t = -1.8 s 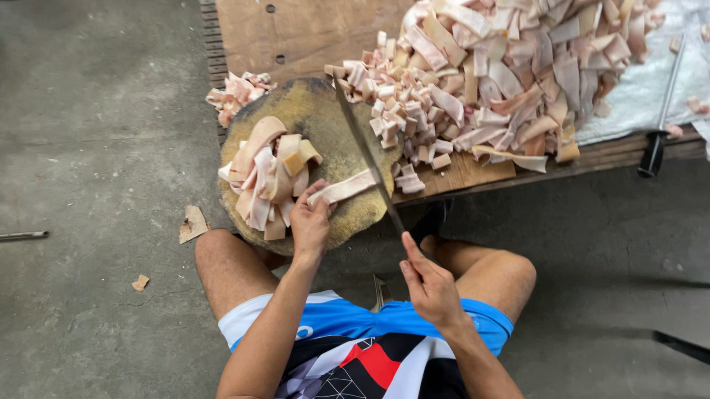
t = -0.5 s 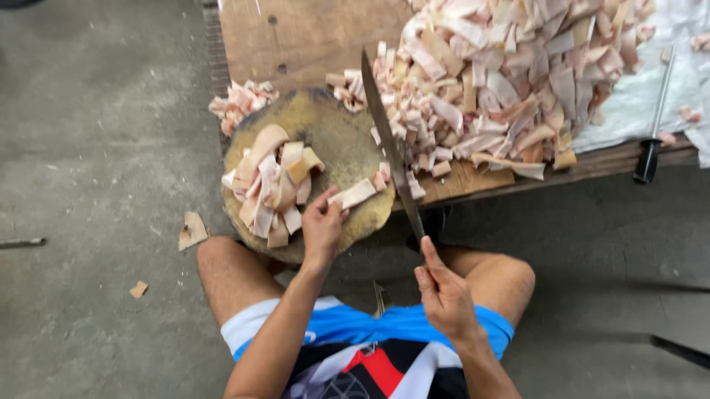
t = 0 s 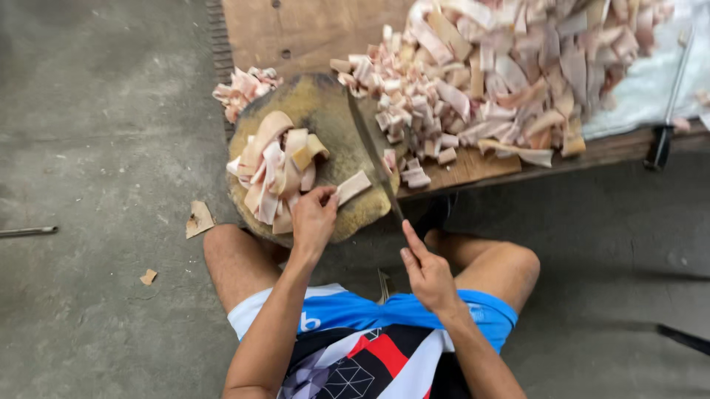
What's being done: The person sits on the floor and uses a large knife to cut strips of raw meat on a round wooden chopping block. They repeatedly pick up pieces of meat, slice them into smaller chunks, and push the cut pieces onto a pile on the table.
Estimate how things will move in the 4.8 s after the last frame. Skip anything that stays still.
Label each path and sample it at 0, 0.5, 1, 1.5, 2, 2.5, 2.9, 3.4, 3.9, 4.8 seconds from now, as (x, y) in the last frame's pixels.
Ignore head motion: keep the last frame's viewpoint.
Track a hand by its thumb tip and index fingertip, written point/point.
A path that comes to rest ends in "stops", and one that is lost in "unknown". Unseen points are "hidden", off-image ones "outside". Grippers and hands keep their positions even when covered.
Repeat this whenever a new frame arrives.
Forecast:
large knife: (375, 157) (359, 177) (360, 162) (383, 127) (388, 149) (480, 161) (449, 171) (523, 149) (505, 139) (366, 164)
pink pork skin strip: (453, 99) (453, 99) (453, 99) (453, 99) (453, 99) (453, 99) hidden hidden hidden (350, 182)
left hand: (334, 204)/(330, 196) (334, 198)/(329, 190) (337, 194)/(334, 188) (331, 192)/(331, 181) (373, 196)/(342, 158) (410, 87)/(392, 54) (362, 164)/(364, 155) (449, 122)/(450, 118) (448, 121)/(456, 115) (337, 186)/(335, 184)
right hand: (406, 255)/(408, 224) (389, 260)/(388, 232) (387, 268)/(393, 240) (410, 277)/(428, 248) (413, 264)/(420, 229) (460, 266)/(480, 236) (441, 266)/(458, 235) (473, 253)/(502, 230) (468, 240)/(494, 215) (389, 257)/(393, 227)

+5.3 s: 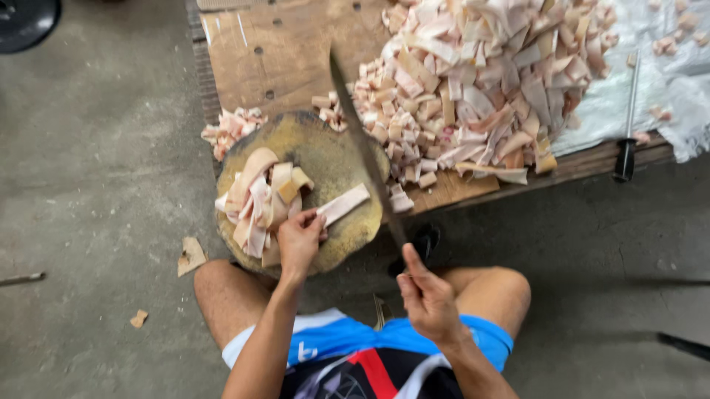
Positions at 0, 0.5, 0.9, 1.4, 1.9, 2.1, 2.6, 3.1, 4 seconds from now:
large knife: (368, 157) (360, 188) (372, 142) (366, 164) (353, 187) (362, 149) (366, 188) (398, 195) (371, 213)
pink pork skin strip: (342, 205) (343, 209) (345, 207) (341, 217) (336, 218) (338, 215) (346, 200) hidden hidden
left hand: (322, 216)/(320, 211) (321, 219)/(321, 213) (324, 218)/(325, 216) (327, 220)/(326, 217) (324, 219)/(325, 215) (324, 217)/(324, 211) (356, 212)/(331, 190) (290, 183)/(280, 172) (291, 137)/(297, 130)
right hand: (399, 281)/(407, 245) (391, 270)/(393, 240) (403, 290)/(417, 267) (404, 288)/(410, 254) (388, 282)/(388, 251) (402, 295)/(411, 263) (394, 287)/(397, 254) (407, 287)/(417, 254) (389, 287)/(393, 257)

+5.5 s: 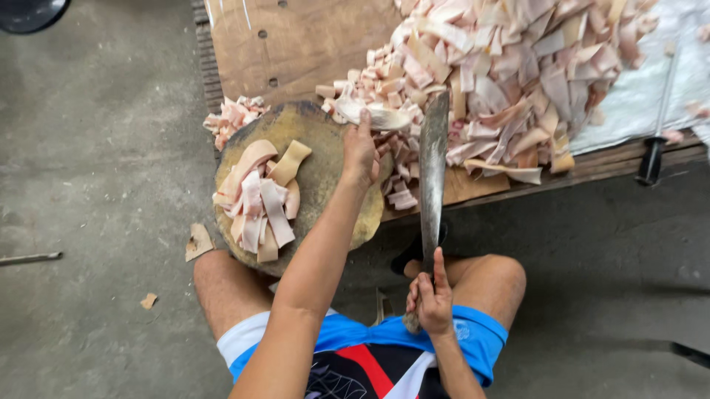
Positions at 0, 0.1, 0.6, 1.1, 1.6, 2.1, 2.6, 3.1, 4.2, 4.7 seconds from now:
large knife: (432, 183) (426, 186) (351, 184) (377, 142) (380, 174) (359, 156) (382, 184) (356, 177) (358, 187) (389, 136)
wide whitish pork skin strip: (372, 115) (359, 114) (336, 198) (339, 192) (341, 195) (342, 187) (339, 196) (342, 200) stops
left hand: (361, 109)/(374, 113) (359, 121)/(369, 126) (326, 204)/(317, 198) (328, 202)/(321, 188) (328, 195)/(322, 179) (317, 203)/(311, 190) (320, 203)/(316, 191) (320, 205)/(315, 195) (325, 208)/(322, 198) (331, 203)/(324, 192)
right hand: (421, 279)/(440, 250) (419, 283)/(436, 253) (379, 277)/(379, 248) (412, 292)/(426, 267) (397, 271)/(402, 238) (399, 266)/(402, 233) (402, 268)/(407, 239) (390, 268)/(392, 236) (389, 280)/(389, 254) (416, 299)/(431, 273)

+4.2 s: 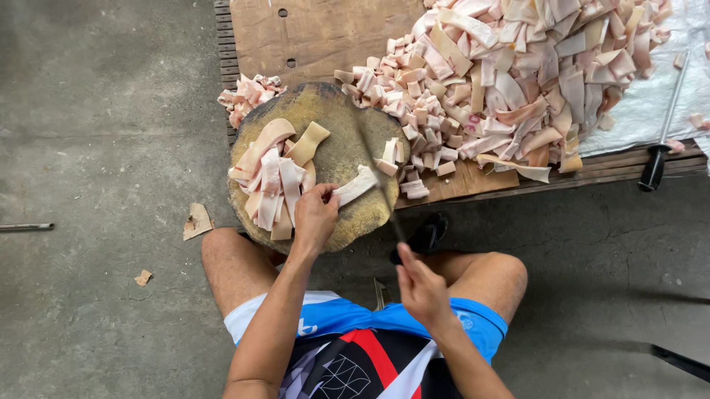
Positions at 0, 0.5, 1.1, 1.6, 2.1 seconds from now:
large knife: (375, 175) (414, 125) (390, 120) (387, 165) (452, 163)
left hand: (337, 195)/(334, 186) (343, 191)/(335, 180) (342, 183)/(341, 178) (353, 188)/(338, 172) (373, 109)/(374, 81)
right hand: (400, 268)/(404, 242) (431, 284)/(451, 258) (419, 267)/(431, 232) (404, 266)/(412, 234) (437, 273)/(458, 241)

